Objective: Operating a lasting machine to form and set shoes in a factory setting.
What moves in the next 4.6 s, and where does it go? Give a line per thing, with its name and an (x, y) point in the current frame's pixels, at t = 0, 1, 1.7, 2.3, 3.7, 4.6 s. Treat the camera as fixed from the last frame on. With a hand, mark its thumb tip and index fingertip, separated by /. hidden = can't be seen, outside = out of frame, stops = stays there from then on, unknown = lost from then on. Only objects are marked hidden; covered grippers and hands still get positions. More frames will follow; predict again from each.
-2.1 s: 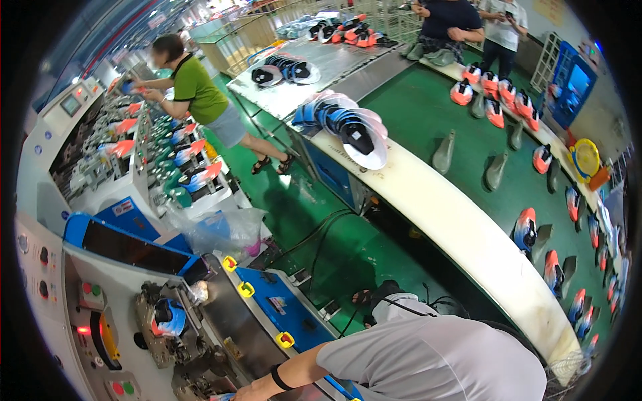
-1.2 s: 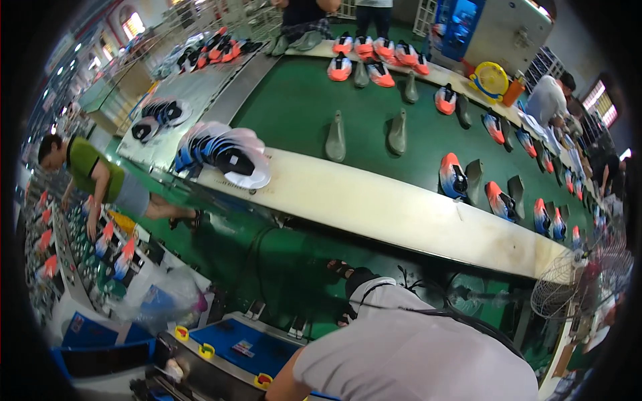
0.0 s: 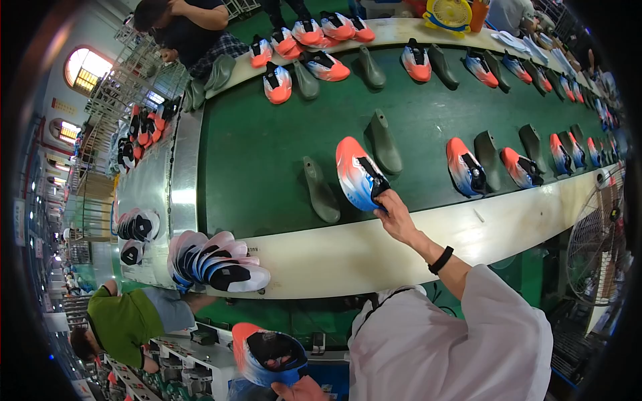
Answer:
coral and blue shoe upper: (360, 175) (383, 163) stops
coral and blue shoe upper: (267, 351) (274, 209) (328, 180) stops
coral and blue shoe upper: (269, 361) (250, 318) (231, 297) (284, 256) (268, 171) (268, 171)
stack of nested shoe uppers: (216, 263) (216, 263) (216, 263) (216, 263) (211, 259) (199, 260)
left hand: (268, 388)/(267, 362) (249, 334)/(252, 319) (212, 329)/(229, 321) (267, 309)/(266, 299) (182, 262)/(187, 257) (194, 298)/(184, 282)
right hand: (377, 212)/(376, 200) (296, 242)/(295, 231) (249, 327)/(240, 305) (287, 289)/(281, 280) (214, 276)/(231, 267) (198, 280)/(205, 261)

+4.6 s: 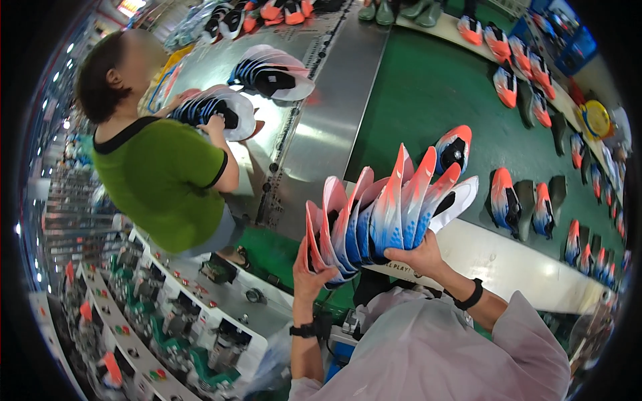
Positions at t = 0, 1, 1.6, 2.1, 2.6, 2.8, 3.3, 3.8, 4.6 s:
stack of nested shoe uppers: (379, 219) outside outside outside outside outside stops
left hand: (337, 271)/(312, 236) outside outside outside outside outside outside outside outside
right hand: (386, 254)/(395, 225) (462, 398)/(453, 400) outside outside outside outside outside outside (495, 390)/outside

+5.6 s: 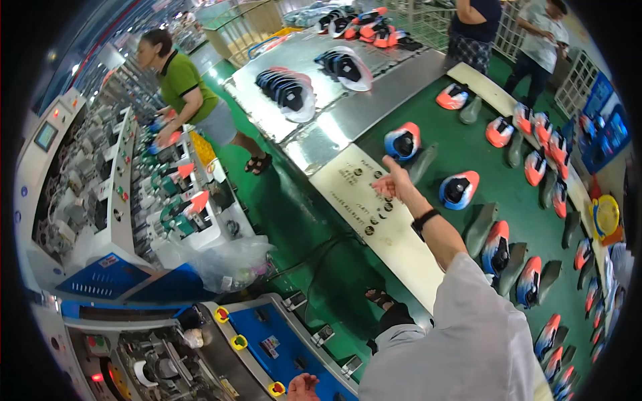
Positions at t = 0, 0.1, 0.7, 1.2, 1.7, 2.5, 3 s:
left hand: (298, 376)/(301, 374) (298, 394)/(302, 392) outside outside outside outside outside
right hand: (387, 160)/(382, 176) (332, 208)/(329, 225) outside unknown

